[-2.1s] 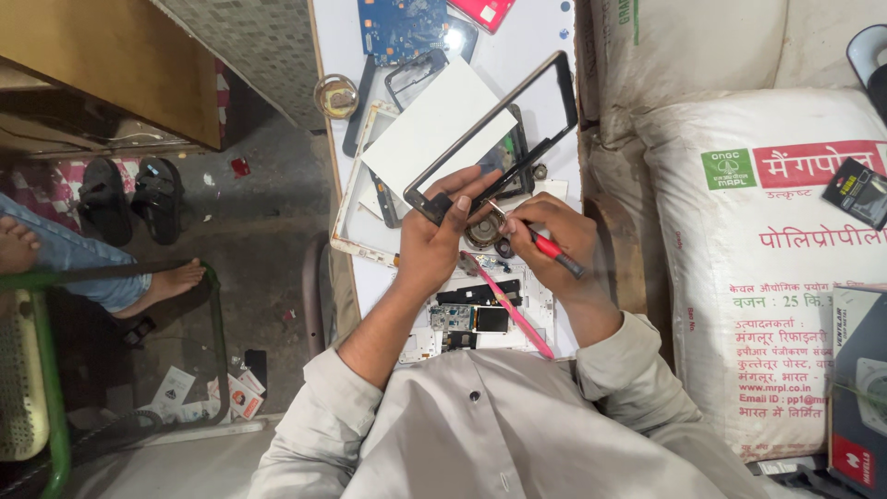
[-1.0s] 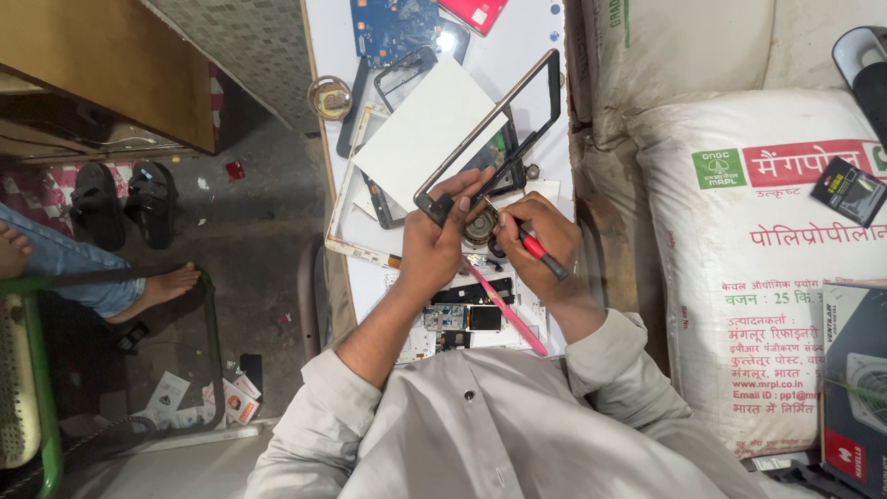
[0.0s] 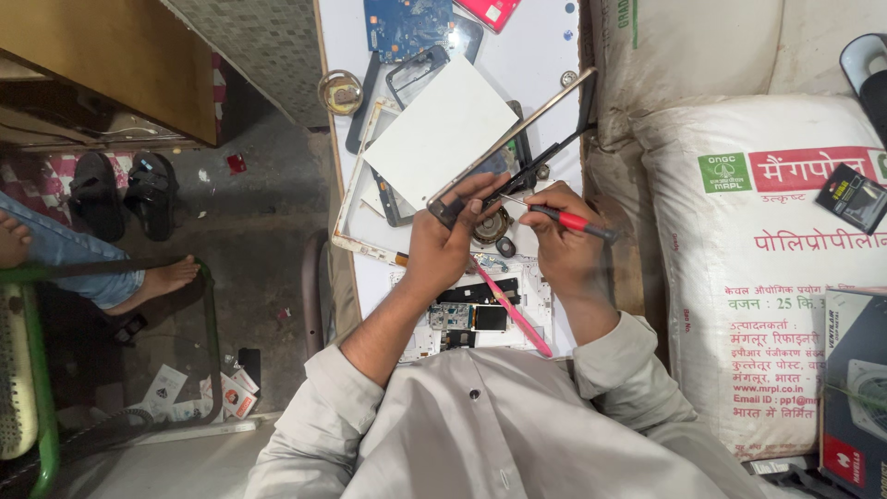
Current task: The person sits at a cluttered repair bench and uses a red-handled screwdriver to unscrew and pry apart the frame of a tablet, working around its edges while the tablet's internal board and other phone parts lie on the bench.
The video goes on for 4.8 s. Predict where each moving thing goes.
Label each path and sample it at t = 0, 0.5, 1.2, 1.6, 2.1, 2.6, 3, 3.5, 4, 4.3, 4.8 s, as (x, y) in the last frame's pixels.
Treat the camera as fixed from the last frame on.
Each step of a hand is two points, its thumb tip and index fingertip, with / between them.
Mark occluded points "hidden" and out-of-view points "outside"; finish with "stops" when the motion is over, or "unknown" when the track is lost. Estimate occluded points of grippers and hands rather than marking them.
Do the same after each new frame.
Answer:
black and gold tablet frame: (517, 146) (525, 160) (525, 159) (523, 157) (530, 163) (534, 166) (528, 161) (529, 162) (524, 158) stops
red-handled screwdriver: (565, 219) (562, 210) (559, 216) (570, 211) (568, 210) (571, 205) (569, 207) (565, 209) (565, 211) (552, 227) (547, 228)
left hand: (478, 198)/(490, 177) (480, 201)/(490, 189) (480, 200)/(491, 189) (478, 199)/(490, 191) (484, 203)/(494, 193) (489, 206)/(501, 194) (481, 202)/(493, 192) (483, 205)/(496, 194) (479, 200)/(491, 191) stops
right hand: (524, 215)/(529, 202) (527, 208)/(521, 207) (523, 217)/(515, 210) (537, 208)/(526, 204) (532, 202)/(522, 208) (538, 198)/(524, 208) (536, 200)/(522, 205) (529, 203)/(518, 207) (529, 206)/(517, 211) (511, 214)/(508, 217) (512, 213)/(508, 212)

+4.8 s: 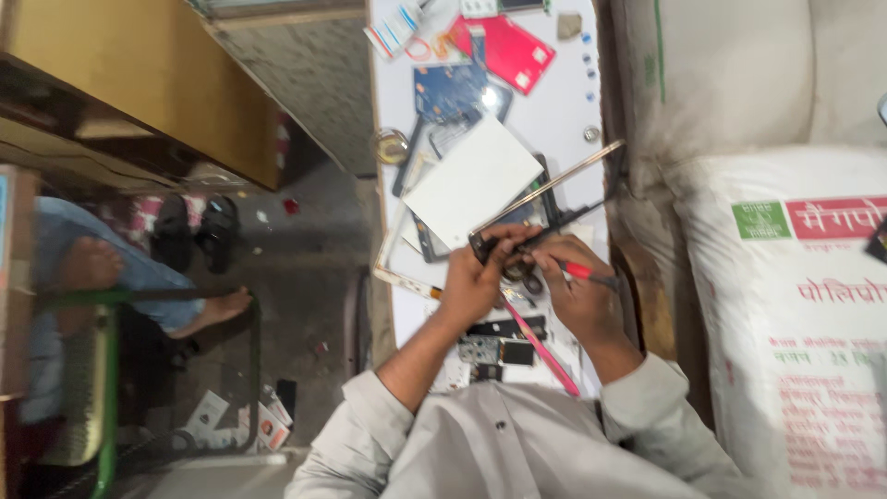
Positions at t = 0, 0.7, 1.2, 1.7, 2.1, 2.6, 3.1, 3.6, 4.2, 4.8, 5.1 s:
red-handled screwdriver: (574, 269) (576, 265) (558, 281) (564, 281) (565, 272) (593, 265) (600, 264) (611, 257) (588, 263) (578, 248) (598, 243)
right hand: (540, 253)/(537, 253) (543, 247)/(538, 249) (531, 254)/(534, 255) (530, 261)/(533, 258) (537, 249)/(537, 251) (560, 245)/(550, 254) (570, 253)/(560, 253) (585, 251)/(566, 255) (549, 246)/(541, 260) (546, 242)/(538, 253) (565, 232)/(551, 238)

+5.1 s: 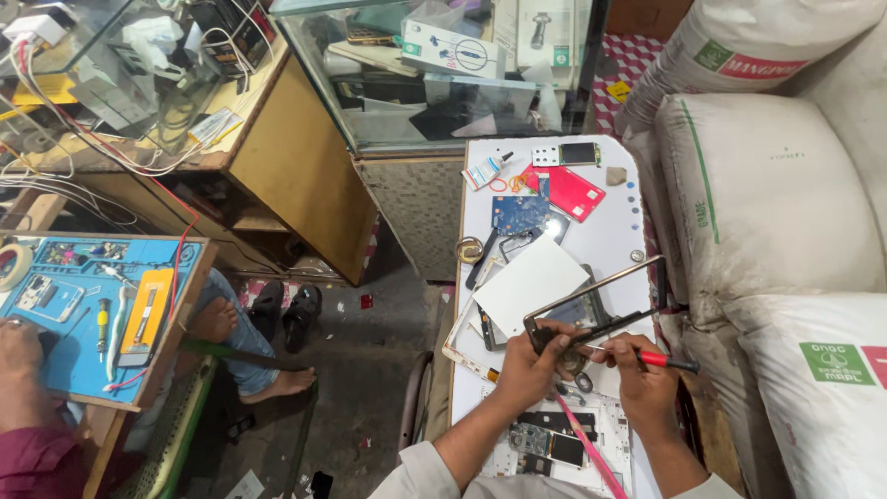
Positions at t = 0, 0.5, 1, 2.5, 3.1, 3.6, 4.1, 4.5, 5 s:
black and gold tablet frame: (597, 305) (607, 309) (615, 318) (601, 316) (582, 299) (603, 324) (606, 326) (602, 320) (597, 316)
red-handled screwdriver: (651, 358) (645, 355) (645, 353) (637, 357) (647, 377) (638, 377) (643, 369) (645, 369) (634, 375)
left hand: (565, 334)/(573, 331) (568, 338)/(576, 336) (573, 340)/(580, 337) (561, 344)/(569, 343) (552, 344)/(558, 338) (557, 351)/(567, 342) (562, 355)/(571, 350) (560, 349)/(571, 347) (556, 346)/(564, 343)
right hand: (617, 343)/(604, 348) (614, 343)/(600, 349) (614, 344)/(603, 351) (607, 345)/(594, 358) (618, 357)/(605, 360) (604, 357)/(594, 364) (611, 356)/(599, 364) (613, 356)/(600, 364) (592, 356)/(587, 365)

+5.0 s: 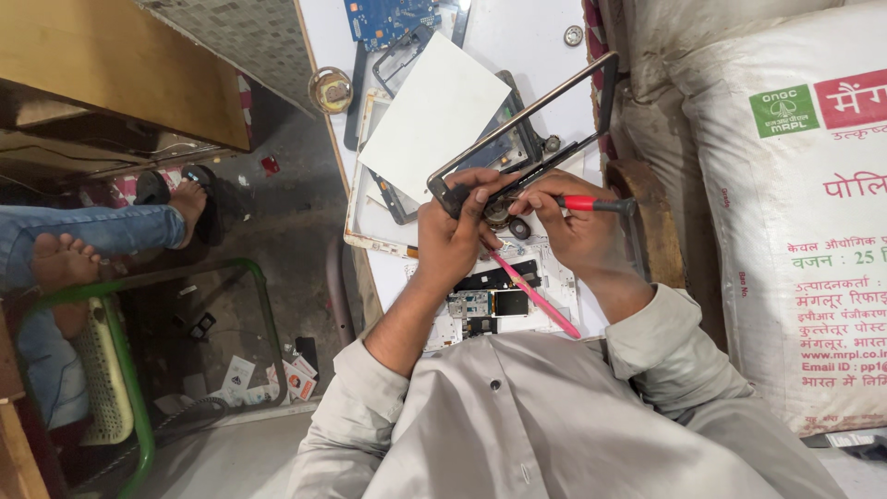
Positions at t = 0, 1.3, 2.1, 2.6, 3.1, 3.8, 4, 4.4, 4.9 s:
black and gold tablet frame: (527, 136) (539, 137) (538, 135) (537, 134) (543, 123) (558, 121) (551, 121) (538, 113) (517, 109)
red-handled screwdriver: (575, 202) (593, 213) (585, 209) (573, 206) (578, 181) (595, 175) (594, 177) (596, 192) (565, 219)
left hand: (484, 188)/(493, 178) (486, 190)/(495, 173) (492, 192)/(502, 177) (496, 184)/(503, 170) (500, 168)/(506, 157) (509, 162)/(517, 151) (508, 163)/(514, 153) (501, 166)/(508, 153) (499, 179)/(511, 161)
right hand: (526, 194)/(521, 202) (555, 190)/(544, 198) (543, 191)/(535, 201) (535, 186)/(529, 195) (543, 168)/(530, 174) (556, 162)/(546, 170) (554, 164)/(544, 171) (553, 173)/(547, 173) (539, 183)/(528, 173)

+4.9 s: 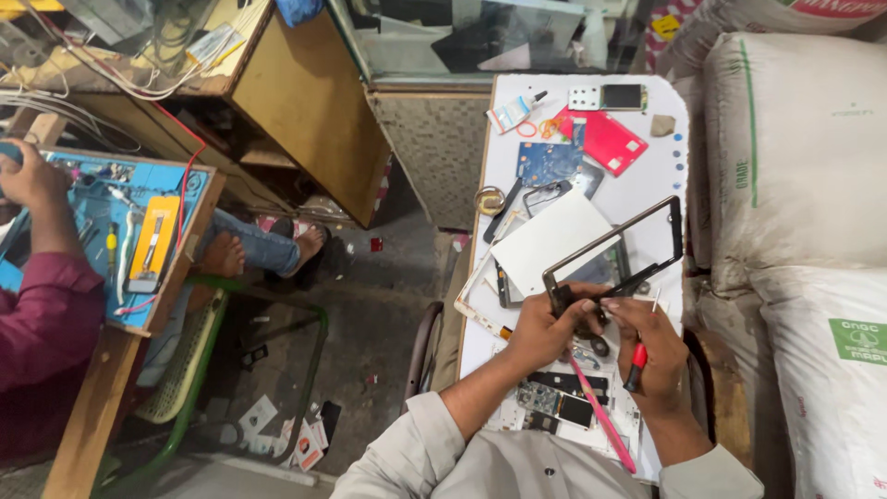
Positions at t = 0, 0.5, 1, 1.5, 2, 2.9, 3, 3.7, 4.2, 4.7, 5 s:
black and gold tablet frame: (615, 256) (663, 272) (676, 275) (680, 275) (651, 260) (615, 239) (616, 242) (590, 242) (598, 254) (600, 269) (604, 272)
red-handled screwdriver: (640, 353) (644, 350) (644, 349) (642, 349) (656, 341) (661, 359) (652, 358) (620, 354) (615, 353) (615, 349) (624, 351)
left hand: (587, 304)/(599, 295) (618, 316)/(623, 293) (612, 324)/(625, 289) (619, 326)/(628, 289) (613, 311)/(624, 286) (580, 297)/(598, 272) (577, 293)/(596, 270) (569, 304)/(579, 280) (569, 310)/(581, 306) (561, 325)/(579, 313) (567, 315)/(580, 307)
right hand: (623, 317)/(617, 304) (619, 317)/(622, 309) (621, 325)/(626, 315) (616, 326)/(624, 312) (623, 308)/(635, 306) (649, 337)/(625, 306) (627, 326)/(620, 307) (593, 328)/(604, 315) stops

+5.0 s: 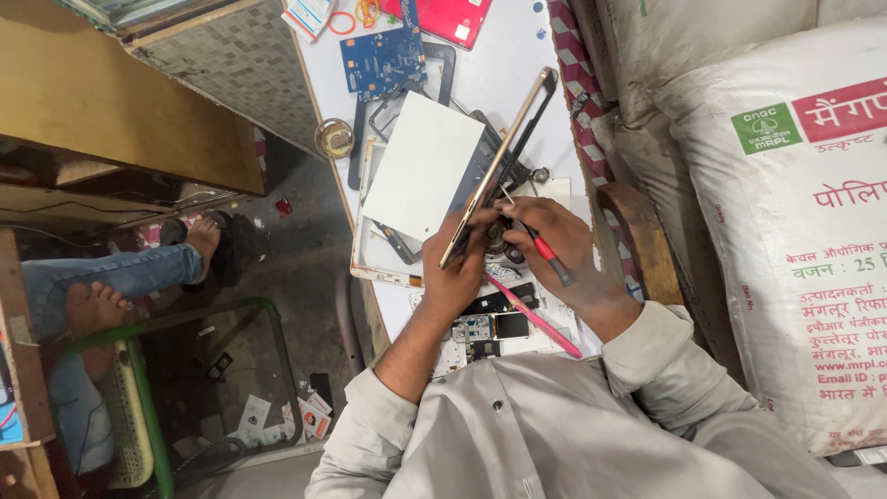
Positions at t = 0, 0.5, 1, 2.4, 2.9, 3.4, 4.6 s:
black and gold tablet frame: (500, 166) (519, 177) (494, 151) (576, 174) (571, 155) (505, 143) (507, 159)
red-handled screwdriver: (542, 247) (574, 245) (556, 244) hidden (577, 225) (548, 252) (542, 254)
left hand: (479, 227)/(489, 214) (483, 223)/(479, 196) (482, 224)/(484, 195) (511, 240)/(524, 196) (489, 225)/(502, 189) (473, 216)/(483, 203) (474, 221)/(483, 210)
right hand: (506, 232)/(512, 209) (547, 232)/(535, 226) (527, 226)/(518, 211) (530, 225)/(524, 210) (545, 209)/(554, 184) (522, 228)/(516, 220) (518, 227)/(519, 214)

